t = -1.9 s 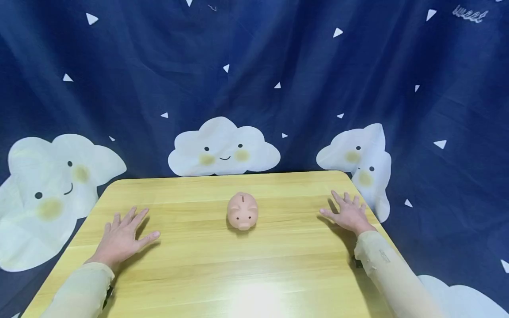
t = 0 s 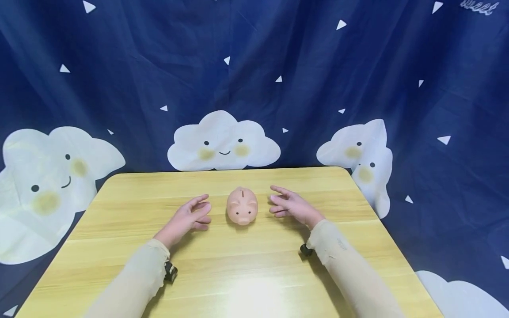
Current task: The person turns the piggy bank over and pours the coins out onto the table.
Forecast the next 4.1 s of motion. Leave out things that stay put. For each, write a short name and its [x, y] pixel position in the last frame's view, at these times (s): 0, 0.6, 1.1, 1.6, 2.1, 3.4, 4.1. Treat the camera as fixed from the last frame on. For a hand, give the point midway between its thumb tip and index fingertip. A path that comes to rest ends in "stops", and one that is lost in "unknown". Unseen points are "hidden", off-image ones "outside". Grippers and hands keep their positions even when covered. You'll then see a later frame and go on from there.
pink piggy bank: [242, 206] [242, 206] [242, 206] [242, 207] [239, 203] [237, 201] [234, 196]
left hand: [206, 201] [224, 199] [229, 199] [229, 199] [227, 192] [232, 201] [224, 192]
right hand: [270, 193] [254, 195] [253, 197] [250, 199] [247, 196] [240, 201] [239, 195]

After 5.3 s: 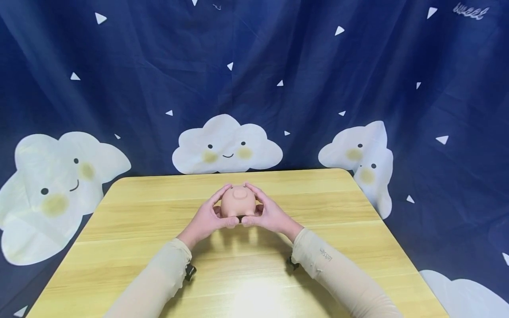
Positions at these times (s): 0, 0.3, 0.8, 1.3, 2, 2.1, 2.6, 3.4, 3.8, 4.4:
pink piggy bank: [239, 202] [239, 204] [238, 204] [240, 204] [240, 208] [239, 208] [239, 211] [238, 213] [239, 210] [239, 209]
round black stopper: [239, 218] [239, 218] [239, 213] [241, 209] [241, 205] stops

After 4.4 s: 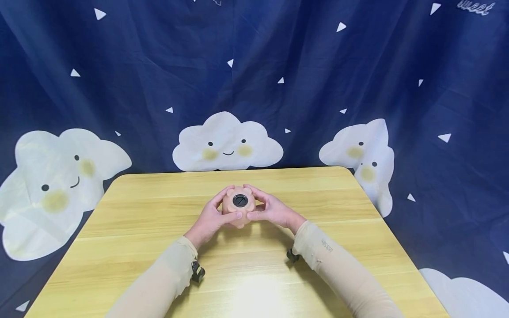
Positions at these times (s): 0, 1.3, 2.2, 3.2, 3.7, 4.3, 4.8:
right hand: [243, 201] [243, 201] [244, 199] [242, 210] [243, 210] [245, 208] [249, 210]

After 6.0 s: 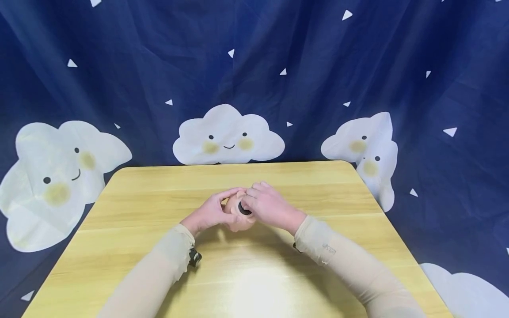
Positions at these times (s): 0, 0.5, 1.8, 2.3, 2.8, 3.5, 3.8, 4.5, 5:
pink piggy bank: [239, 211] [239, 218] [240, 223] [242, 224] [241, 227] [233, 226] [230, 225] [230, 220] [230, 200]
round black stopper: [244, 208] [246, 214] [247, 219] [248, 220] [247, 219] [297, 186] [298, 189] [293, 194] [293, 194]
left hand: [240, 205] [241, 209] [242, 214] [243, 218] [241, 218] [232, 218] [229, 217] [228, 213] [226, 194]
right hand: [245, 208] [245, 216] [244, 216] [244, 220] [245, 213] [297, 186] [299, 189] [294, 186] [266, 191]

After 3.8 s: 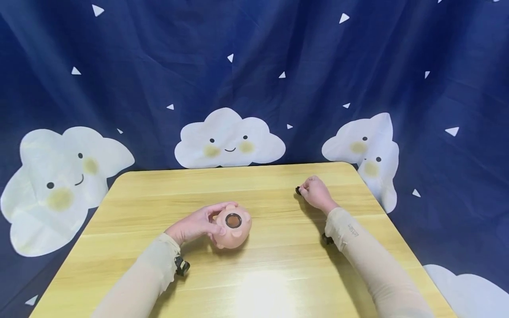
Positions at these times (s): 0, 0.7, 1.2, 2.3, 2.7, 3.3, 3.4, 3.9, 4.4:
pink piggy bank: [231, 227] [232, 222] [231, 203] [243, 199] [244, 197] [242, 194] stops
left hand: [230, 220] [229, 215] [226, 196] [239, 195] [237, 190] [230, 186] stops
right hand: [300, 191] [295, 188] [267, 193] [252, 188] [253, 187] [251, 186] stops

